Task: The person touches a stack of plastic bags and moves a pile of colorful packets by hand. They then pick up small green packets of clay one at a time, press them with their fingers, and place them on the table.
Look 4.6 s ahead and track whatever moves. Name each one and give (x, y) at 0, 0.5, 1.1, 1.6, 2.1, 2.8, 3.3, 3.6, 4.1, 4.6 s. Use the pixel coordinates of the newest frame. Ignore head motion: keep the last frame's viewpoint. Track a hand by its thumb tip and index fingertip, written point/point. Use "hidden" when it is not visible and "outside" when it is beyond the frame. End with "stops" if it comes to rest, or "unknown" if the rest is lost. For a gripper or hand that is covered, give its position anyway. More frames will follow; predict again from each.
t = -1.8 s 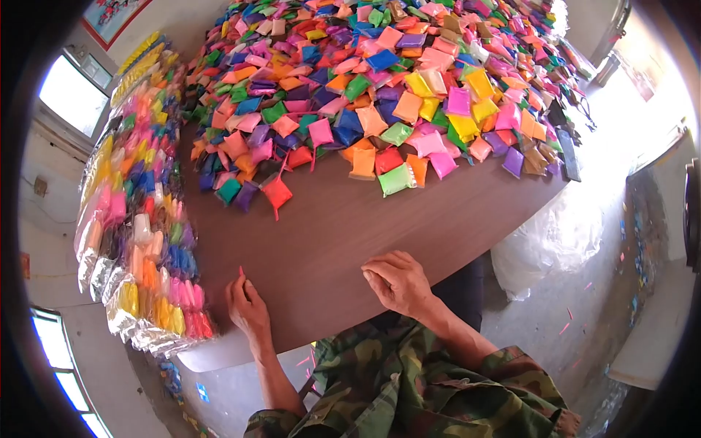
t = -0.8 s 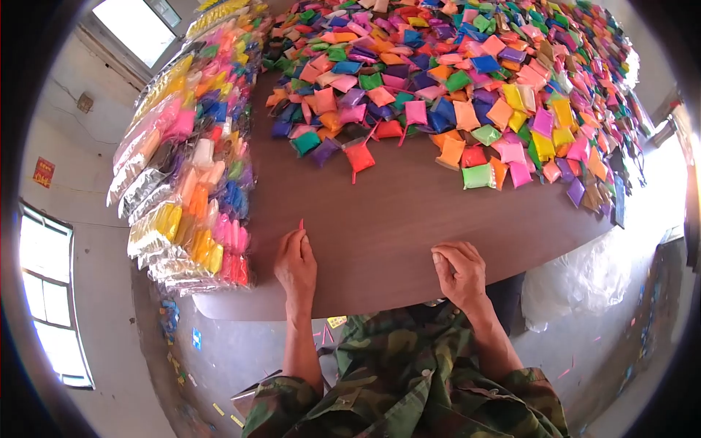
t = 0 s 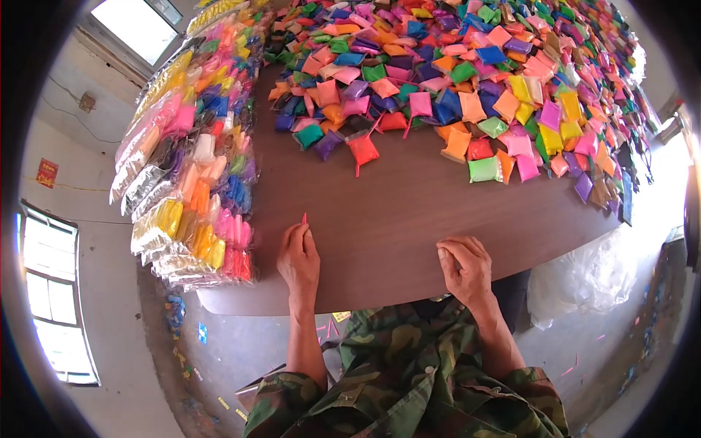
light green clay packet: hidden hidden hidden hidden hidden hidden hidden (387, 19) (387, 19) (406, 30)
pile of colorful clay packets: (460, 74) (460, 74) (460, 74) (460, 74) (460, 74) (454, 77) (467, 75) (468, 70) (450, 65) (462, 61)
right hand: (444, 248)/(444, 245) (445, 248)/(444, 245) (445, 249)/(443, 246) (445, 249)/(443, 246) (436, 235)/(435, 230) (425, 202)/(424, 195) (426, 198)/(424, 192) (430, 198)/(429, 191) (429, 201)/(427, 192) (430, 191)/(430, 181)

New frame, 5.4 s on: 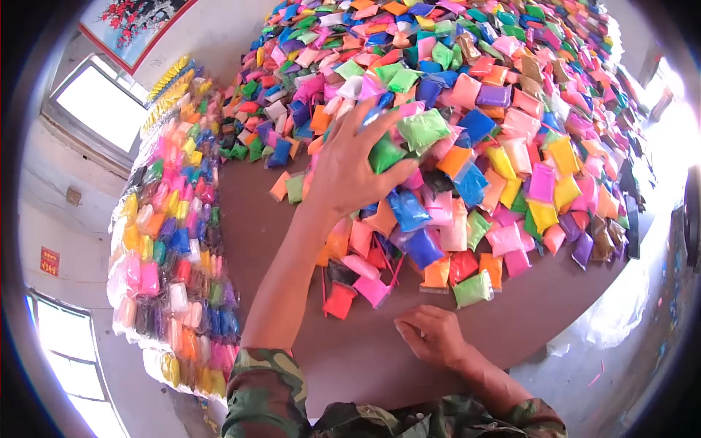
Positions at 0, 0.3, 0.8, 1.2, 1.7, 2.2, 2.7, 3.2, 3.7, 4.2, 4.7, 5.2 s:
light green clay packet: (421, 131) (387, 159) (387, 159) (387, 159) (391, 154) (370, 263) (394, 370) (387, 378) (382, 371) (385, 379) (395, 370) (397, 367)
left hand: (408, 167)/(396, 114) (377, 227)/(362, 168) (351, 260)/(332, 225) (343, 247)/(328, 219) (411, 172)/(378, 145) (345, 255)/(350, 251) (385, 369)/(382, 356) (380, 383)/(371, 375) (379, 373)/(376, 363) (378, 373)/(379, 367) (389, 377)/(387, 377) (393, 380)/(394, 369)
right hand: (402, 326)/(401, 322) (404, 323)/(405, 318) (405, 322)/(403, 318) (405, 323)/(404, 320) (405, 323)/(405, 319) (409, 319)/(406, 312) (399, 373)/(394, 362) (393, 376)/(391, 364) (388, 377)/(386, 364) (384, 381)/(388, 368) (402, 368)/(402, 361) (397, 371)/(406, 370)

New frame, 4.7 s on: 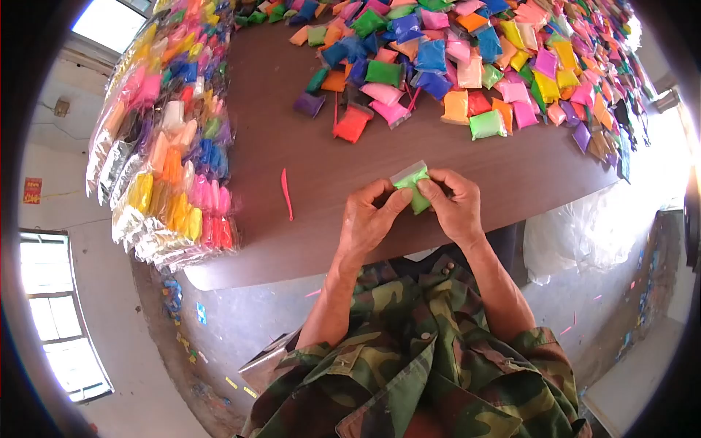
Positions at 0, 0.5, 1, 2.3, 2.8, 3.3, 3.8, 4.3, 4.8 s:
light green clay packet: (413, 187) (416, 180) (413, 176) (427, 182) (422, 184) (423, 181) (417, 171) (422, 174) (422, 176)
left hand: (406, 195)/(401, 200) (413, 193)/(411, 187) (411, 197)/(409, 191) (414, 188)/(415, 185) (410, 179)/(410, 175) (419, 179)/(418, 175) (416, 182)/(413, 174) (416, 192)/(412, 188) (424, 193)/(416, 183)

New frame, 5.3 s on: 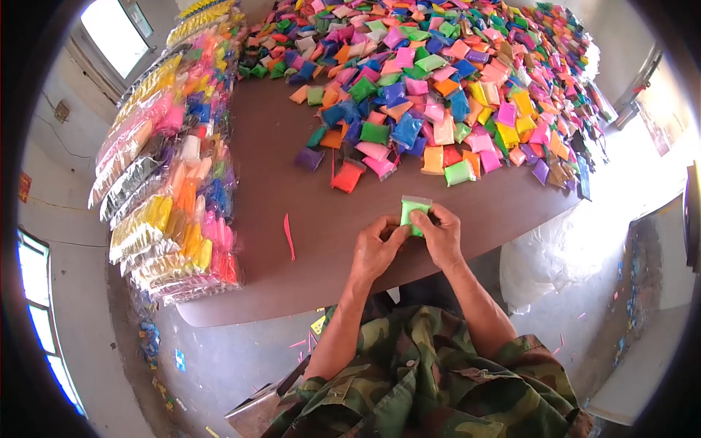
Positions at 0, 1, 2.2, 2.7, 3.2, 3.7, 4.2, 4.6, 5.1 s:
light green clay packet: (415, 214) (399, 215) (407, 226) (395, 221) (392, 224) (391, 222) (389, 222) (390, 226) (396, 230)
left hand: (406, 228)/(404, 225) (395, 219)/(393, 213) (400, 220)/(399, 222) (395, 215)/(394, 217) (394, 217)/(390, 222) (394, 218)/(386, 220) (391, 228)/(387, 226) stops
right hand: (414, 213)/(412, 210) (406, 221)/(404, 214) (411, 217)/(409, 214) (403, 227)/(404, 223) (404, 228)/(405, 229) (405, 226)/(401, 224) (403, 221)/(400, 219) stops

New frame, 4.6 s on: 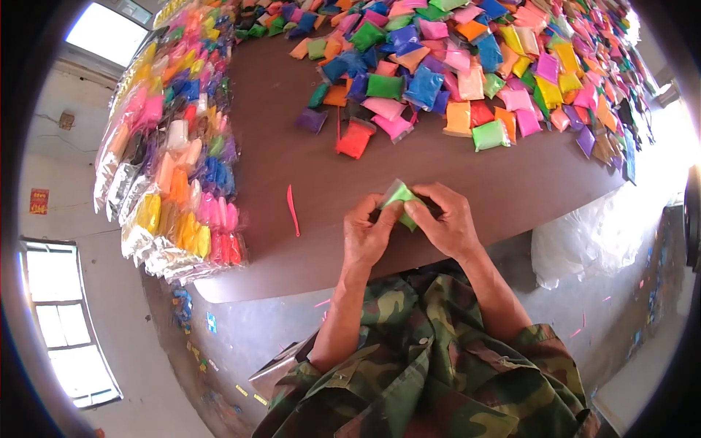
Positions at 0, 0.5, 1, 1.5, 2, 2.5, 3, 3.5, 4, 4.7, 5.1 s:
light green clay packet: (401, 203) (408, 209) (410, 194) (415, 188) (411, 187) (418, 190) (415, 199) (410, 205) (411, 204) (406, 199) (403, 202)
left hand: (397, 204)/(397, 204) (401, 206)/(402, 202) (417, 210)/(404, 190) (418, 210)/(407, 188) (413, 213)/(405, 192) (413, 209)/(411, 194) (404, 203)/(403, 198) (403, 204)/(401, 204) (405, 206)/(403, 196) (404, 208)/(401, 203) (402, 213)/(401, 210)
right hand: (412, 202)/(413, 195) (410, 202)/(410, 196) (417, 194)/(419, 186) (421, 191)/(420, 185) (419, 199)/(418, 185) (417, 197)/(417, 189) (415, 197)/(415, 197) (416, 200)/(415, 196) (416, 201)/(413, 194) (419, 206)/(417, 189) (413, 206)/(413, 194)

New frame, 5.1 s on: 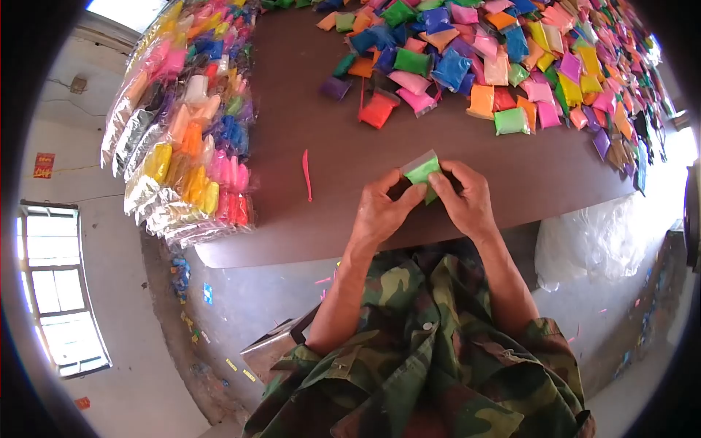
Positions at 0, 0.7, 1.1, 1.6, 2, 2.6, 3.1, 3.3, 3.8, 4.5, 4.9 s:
light green clay packet: (423, 173) (431, 182) (431, 186) (422, 182) (420, 184) (418, 179) (415, 179) (420, 176) (428, 169) (425, 159) (425, 160)
left hand: (421, 183)/(420, 182) (422, 179)/(420, 177) (423, 182)/(422, 181) (413, 172)/(414, 167) (413, 172)/(413, 169) (415, 178)/(410, 167) (417, 184)/(411, 168) (418, 183)/(414, 167) (423, 180)/(415, 158) (426, 183)/(418, 165) (426, 182)/(421, 169)

